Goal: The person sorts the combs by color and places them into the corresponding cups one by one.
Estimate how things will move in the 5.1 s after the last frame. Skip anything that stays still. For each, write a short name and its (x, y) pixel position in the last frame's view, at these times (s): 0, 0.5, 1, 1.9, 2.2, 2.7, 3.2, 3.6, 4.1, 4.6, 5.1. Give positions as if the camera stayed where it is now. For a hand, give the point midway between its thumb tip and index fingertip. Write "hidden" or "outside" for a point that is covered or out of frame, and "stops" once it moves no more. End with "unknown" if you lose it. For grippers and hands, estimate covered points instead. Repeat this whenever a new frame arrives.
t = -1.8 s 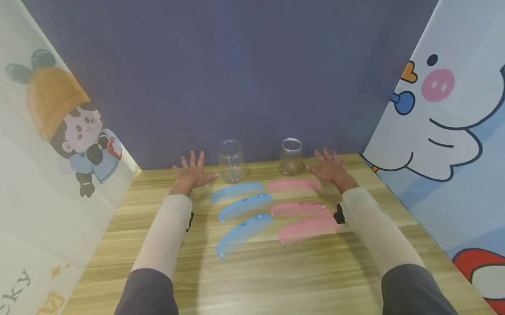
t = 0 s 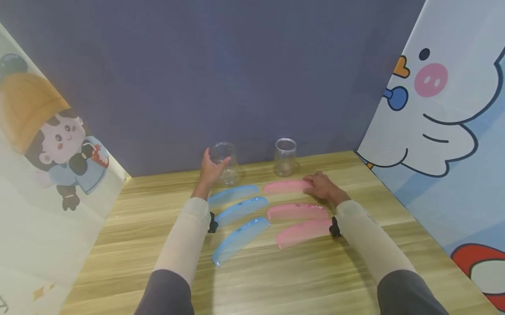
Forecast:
pink comb: (288, 186) (289, 185) (288, 184) (293, 183) (294, 181) (293, 179) (292, 177) (291, 170) (284, 162) (274, 151) (261, 141)
right hand: (307, 185) (307, 185) (308, 185) (311, 181) (312, 179) (311, 174) (311, 173) (310, 166) (305, 158) (295, 147) (281, 138)

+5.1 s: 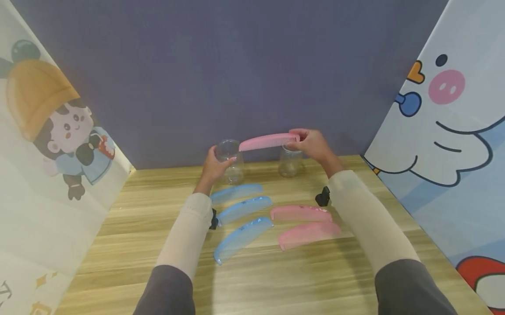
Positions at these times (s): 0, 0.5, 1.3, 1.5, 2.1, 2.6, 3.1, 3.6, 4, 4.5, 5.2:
pink comb: (269, 141) (253, 140) (233, 157) stops
right hand: (290, 138) (269, 132) (270, 139) (276, 145) (296, 169) (306, 190) (316, 206) (321, 212) (319, 213) (319, 212) (319, 207)

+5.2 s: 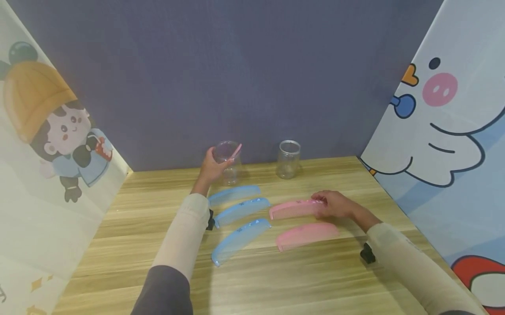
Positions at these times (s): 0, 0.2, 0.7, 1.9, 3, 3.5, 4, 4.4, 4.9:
pink comb: (298, 208) (299, 207) (298, 204) (296, 187) (279, 147) (265, 136) (250, 138) (232, 154) (232, 154)
right hand: (317, 208) (318, 207) (318, 204) (316, 183) (300, 144) (285, 133) (265, 129) (254, 127) (267, 142)

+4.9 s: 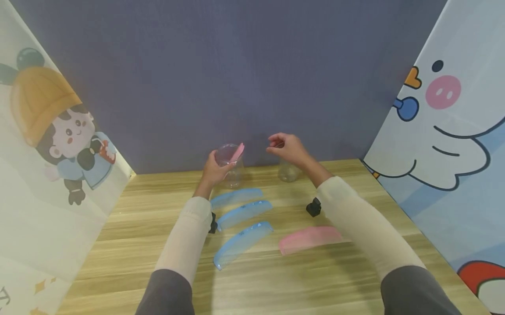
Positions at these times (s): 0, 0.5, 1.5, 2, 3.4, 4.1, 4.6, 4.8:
pink comb: (311, 237) (311, 237) (311, 237) (311, 237) (313, 233) (312, 227) (310, 210) (308, 201)
right hand: (270, 145) (291, 168) (318, 218) (330, 238) (336, 235) (333, 222) (332, 204) (331, 195)

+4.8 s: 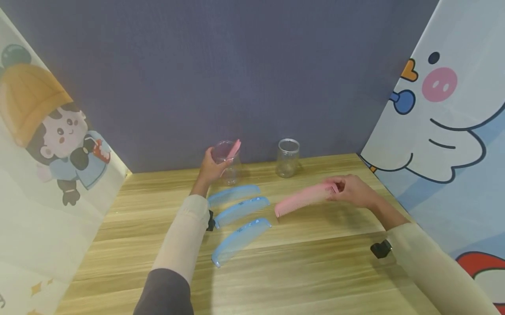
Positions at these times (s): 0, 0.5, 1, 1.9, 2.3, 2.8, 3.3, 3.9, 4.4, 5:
pink comb: (305, 197) (296, 179) (282, 159) (261, 133) (250, 135) (241, 139) (232, 153) (232, 153) hidden hidden
right hand: (328, 191) (318, 174) (303, 155) (280, 128) (267, 127) (255, 123) (255, 127) (280, 132) (293, 138) (294, 146)

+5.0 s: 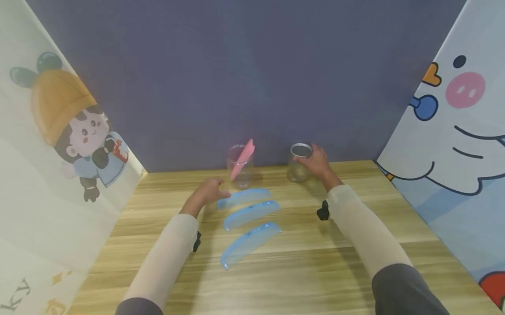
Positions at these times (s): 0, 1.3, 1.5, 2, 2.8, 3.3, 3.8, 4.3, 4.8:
blue comb: (244, 195) (245, 195) (245, 196) (248, 194) (250, 189) (254, 182) (258, 170) (263, 154) (278, 147)
left hand: (229, 187) (227, 205) (227, 206) (230, 198) (236, 188) (240, 180) (243, 170) (247, 153) (265, 144)

